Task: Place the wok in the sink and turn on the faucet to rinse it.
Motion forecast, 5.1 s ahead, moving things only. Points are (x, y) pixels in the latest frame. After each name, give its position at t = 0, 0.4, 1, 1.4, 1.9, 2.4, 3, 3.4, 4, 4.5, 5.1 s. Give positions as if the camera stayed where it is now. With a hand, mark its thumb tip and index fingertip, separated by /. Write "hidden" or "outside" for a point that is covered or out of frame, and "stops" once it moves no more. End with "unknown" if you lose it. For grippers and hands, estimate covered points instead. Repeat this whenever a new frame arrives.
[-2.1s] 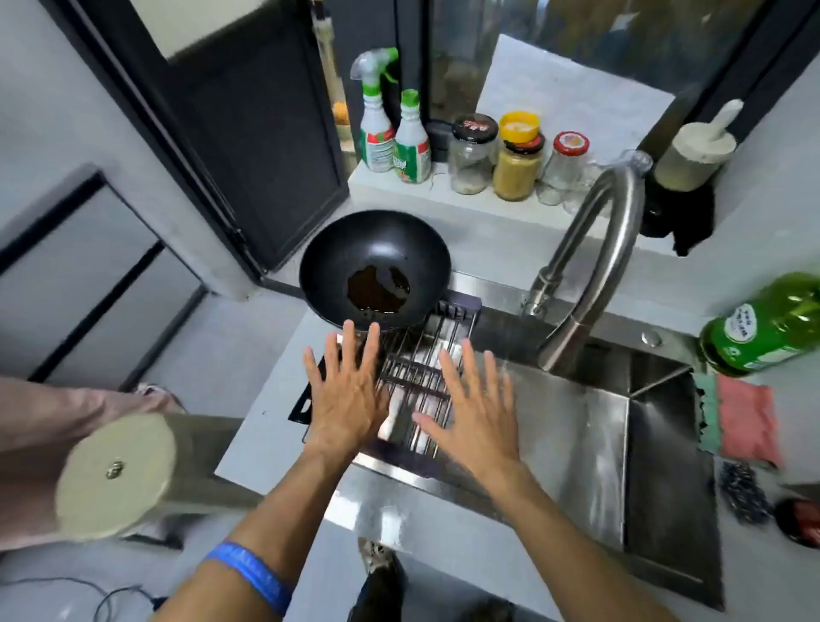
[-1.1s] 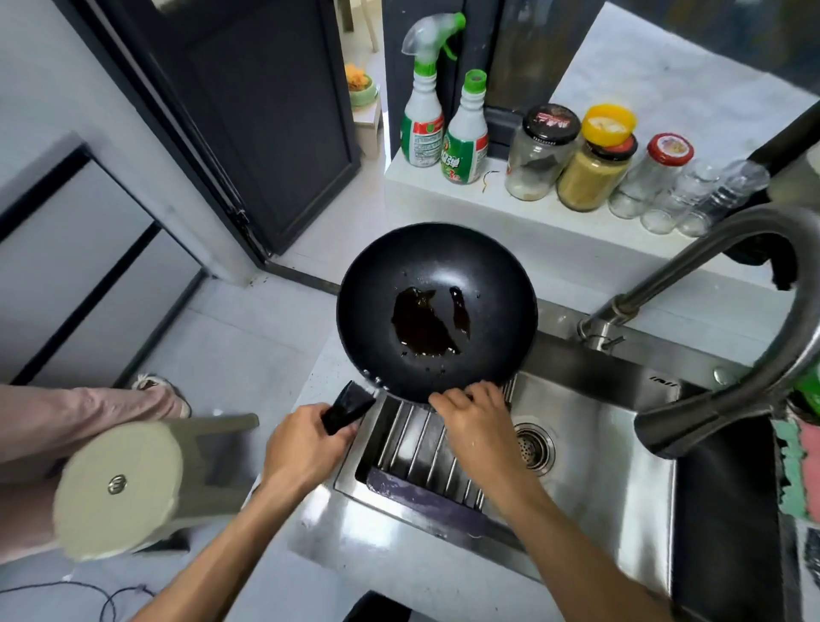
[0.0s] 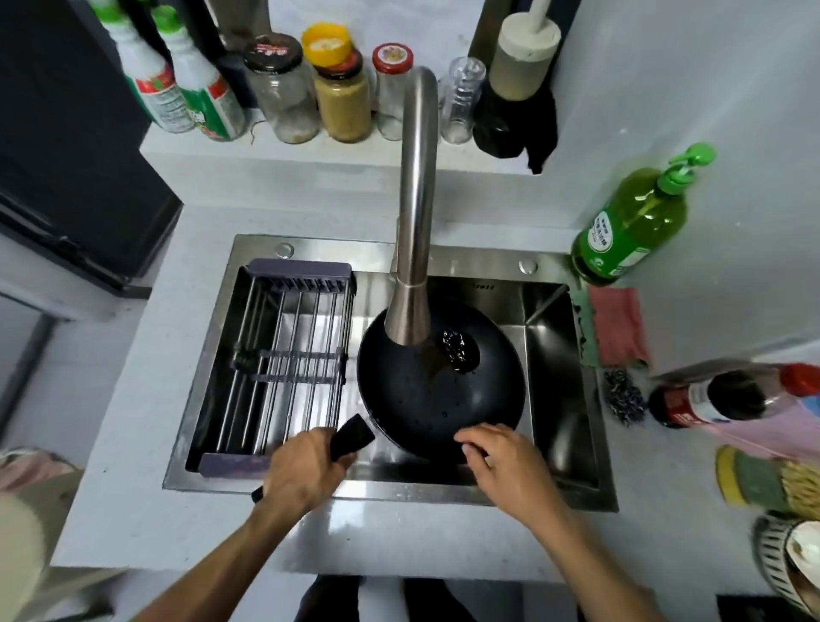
black wok: (441, 381) (439, 386) (429, 373) (431, 366) (431, 366) (431, 375) stops
steel faucet spout with pull-out spray head: (409, 312) (409, 312) (499, 297) (513, 278) (517, 292) (503, 272) (522, 316) (485, 335) (442, 310) (479, 323) (488, 364)
thin steel faucet lever: (396, 266) (396, 266) (396, 266) (402, 263) (383, 273) stops
left hand: (353, 452)/(339, 450) (366, 439)/(350, 430) (343, 434)/(341, 425) (409, 265)/(404, 250) (366, 274)/(375, 268) (311, 460)/(311, 443) (300, 472)/(317, 462) (300, 458)/(313, 449) (307, 456)/(309, 441) stops
right hand: (470, 442)/(457, 431) (460, 321)/(472, 267) (488, 279)/(490, 266) (508, 270)/(501, 261) (509, 287)/(503, 280) (492, 267)/(494, 275) (505, 312)/(515, 333) (469, 332)/(475, 347) (426, 311)/(428, 306) (464, 330)/(471, 335) (467, 358)/(485, 371)

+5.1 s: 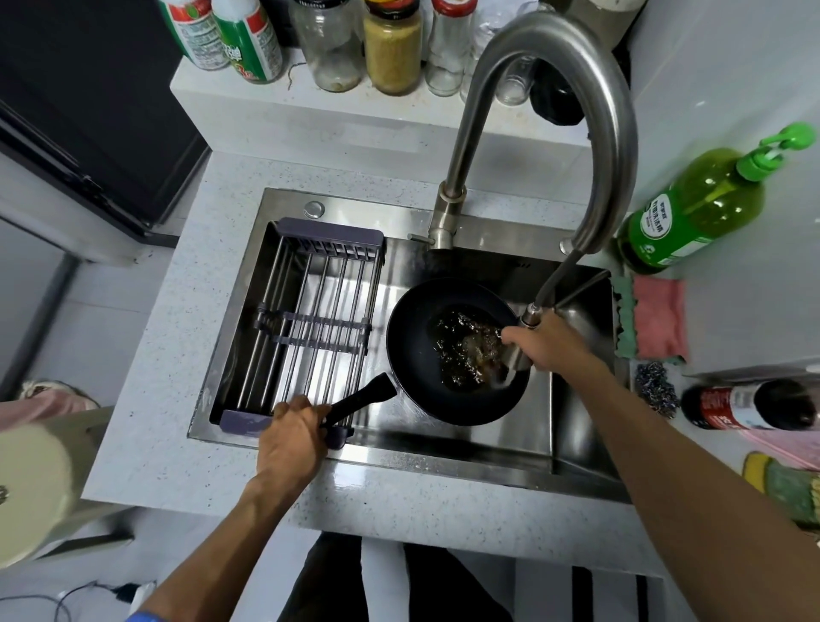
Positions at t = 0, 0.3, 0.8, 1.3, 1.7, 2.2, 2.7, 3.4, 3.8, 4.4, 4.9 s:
steel faucet spout with pull-out spray head: (520, 344) (472, 337) (500, 296) (526, 293) (534, 328) (512, 363) (489, 347) (504, 306) (494, 308) (523, 324) (501, 292)
right hand: (501, 336)/(516, 351) (462, 326)/(464, 342) (488, 291)/(485, 302) (512, 298)/(511, 295) (521, 330)/(525, 340) (497, 352)/(504, 370) (470, 336)/(472, 347) (493, 306)/(494, 317) (477, 308)/(480, 316) (510, 323)/(510, 322) (486, 293)/(489, 291)

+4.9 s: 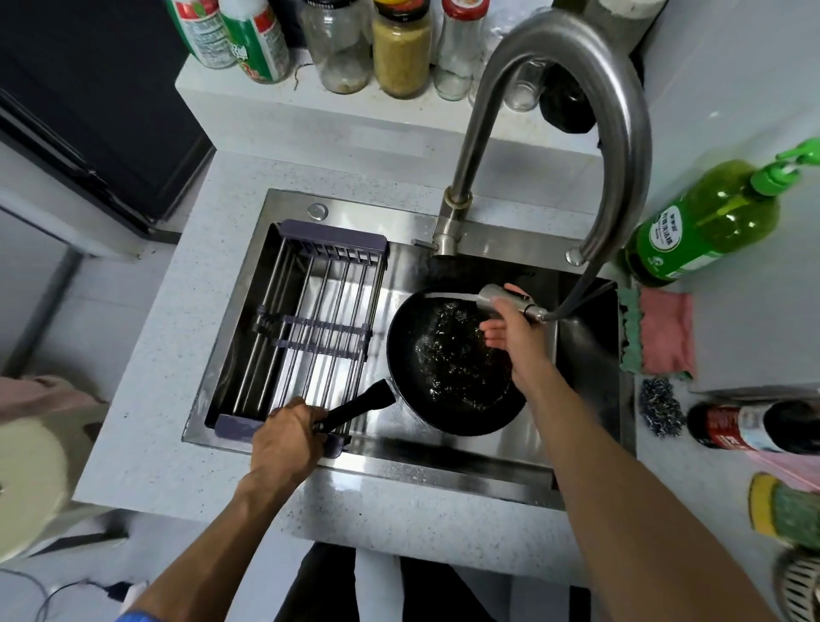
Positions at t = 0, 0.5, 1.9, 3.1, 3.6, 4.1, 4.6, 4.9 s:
steel faucet spout with pull-out spray head: (505, 301) (546, 319) (538, 337) (506, 336) (470, 312) (525, 308) (507, 347) (534, 308)
right hand: (490, 302)/(493, 299) (531, 322)/(532, 318) (519, 337)/(521, 344) (489, 337)/(487, 336) (466, 313)/(467, 306) (509, 310)/(513, 302) (490, 345)/(497, 354) (518, 296)/(535, 322)

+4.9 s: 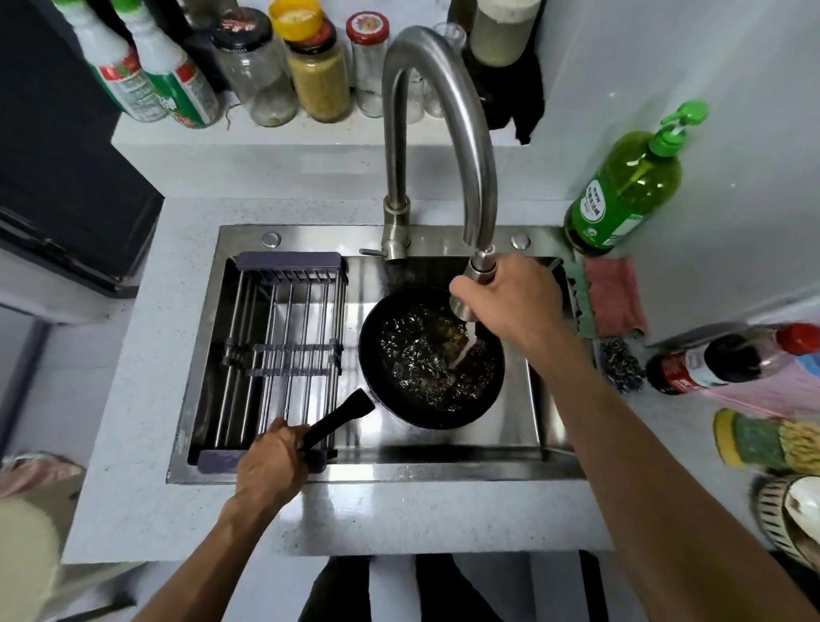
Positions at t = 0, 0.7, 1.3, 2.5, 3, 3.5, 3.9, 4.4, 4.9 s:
black wok: (430, 358) (417, 357) (418, 359) (486, 377) (459, 366) (438, 374) (430, 364) (430, 371) (454, 387)
steel faucet spout with pull-out spray head: (471, 290) (446, 283) (457, 275) (457, 275) (457, 275) (446, 302) (493, 318) (440, 331) (488, 305)
left hand: (322, 447)/(322, 434) (322, 449)/(311, 443) (334, 431)/(326, 418) (383, 483)/(367, 484) (380, 450)/(343, 450) (361, 443)/(328, 438) (356, 436)/(321, 439) (366, 443)/(326, 448) (376, 469)/(350, 470)
right hand: (455, 281)/(475, 303) (431, 271)/(444, 286) (481, 399)/(489, 406) (552, 320)/(567, 324) (468, 300)/(489, 279) (428, 290)/(431, 310) (465, 313)/(477, 332) (424, 325)/(438, 345) (469, 304)/(483, 321)

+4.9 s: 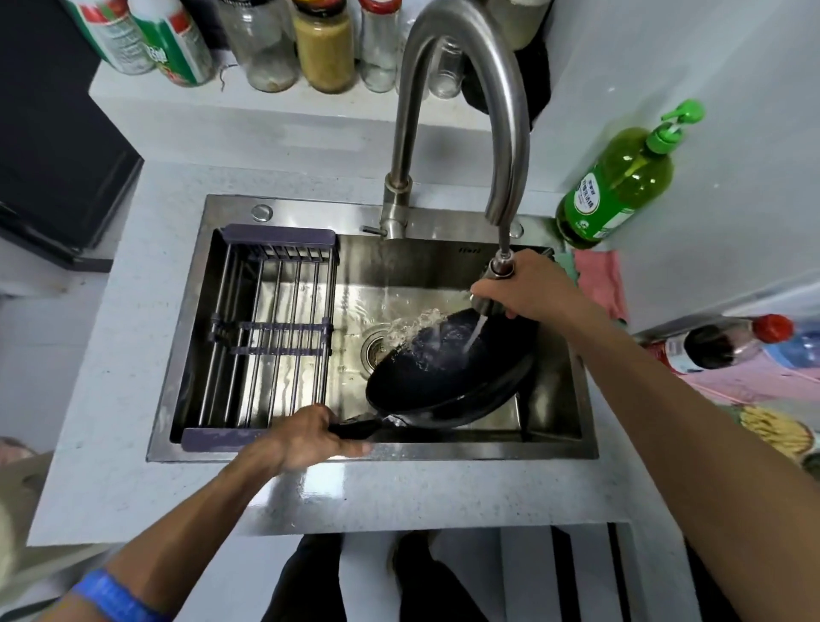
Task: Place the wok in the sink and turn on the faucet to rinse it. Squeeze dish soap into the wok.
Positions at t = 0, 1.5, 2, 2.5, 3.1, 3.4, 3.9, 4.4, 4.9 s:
black wok: (452, 368) (401, 355) (416, 360) (439, 379) (510, 317) (585, 264) (624, 176) (641, 170) (628, 192)
steel faucet spout with pull-out spray head: (492, 287) (481, 256) (481, 256) (350, 258) (352, 246) stops
thin steel faucet lever: (370, 231) (363, 214) (371, 219) stops
left hand: (374, 446)/(344, 448) (323, 409)/(295, 404) (314, 433)/(293, 432) (362, 460)/(337, 469) (390, 426)/(372, 423) (463, 361)/(435, 349) (488, 269)/(458, 257) (508, 266)/(468, 258) (499, 287)/(463, 277)
right hand: (474, 286)/(486, 303) (348, 240)/(352, 208) (501, 320)/(517, 277) (424, 297)/(401, 212) (599, 362)/(604, 322) (660, 342)/(663, 304) (692, 77)/(693, 102) (668, 122)/(657, 131) (669, 116)/(660, 122)

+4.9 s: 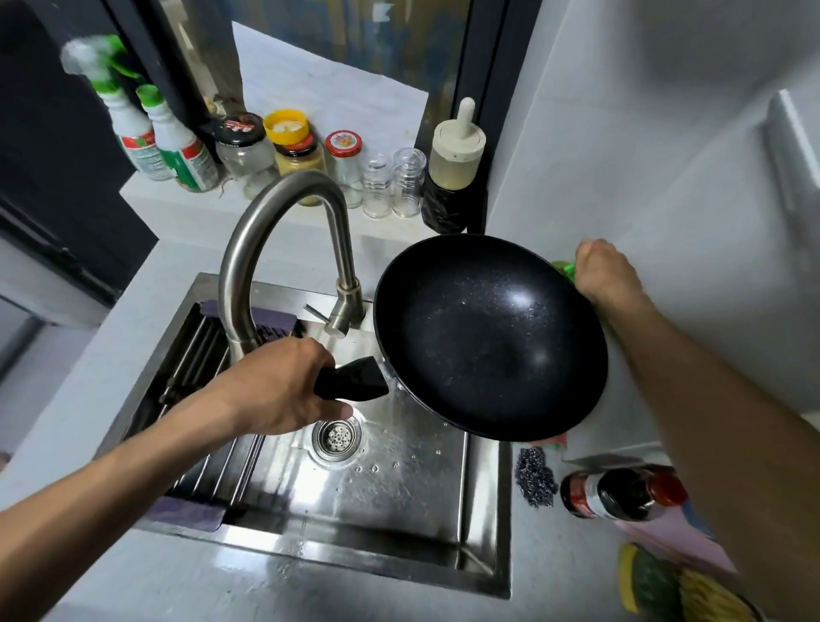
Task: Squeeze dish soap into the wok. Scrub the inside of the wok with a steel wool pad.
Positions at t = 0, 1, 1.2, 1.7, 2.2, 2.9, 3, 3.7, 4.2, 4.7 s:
black wok: (489, 337) (468, 319) (463, 316) (481, 344) (469, 362) (361, 444) (360, 445) (381, 435) stops
steel faucet spout with pull-out spray head: (246, 349) (246, 349) (246, 349) (246, 349) (246, 349) (234, 360) (251, 368) (445, 338) stops
steel wool pad: (536, 476) (536, 476) (536, 476) (536, 476) (536, 476) (536, 476) (536, 476) (525, 473) (517, 470) (445, 486)
left hand: (355, 410)/(326, 396) (347, 412)/(319, 397) (345, 410)/(312, 400) (358, 431)/(321, 423) (345, 457)/(311, 447) (259, 531)/(225, 527) (253, 529)/(222, 525) (300, 500)/(283, 493) (310, 407)/(306, 386) (328, 331)/(324, 312)
right hand: (588, 258)/(586, 261) (586, 254)/(591, 262) (587, 252)/(594, 264) (589, 249)/(594, 264) (594, 242)/(605, 258) (191, 303)/(219, 288) (221, 303)/(232, 298) (483, 408)/(497, 400) (505, 484)/(522, 466) (443, 491)/(444, 476)

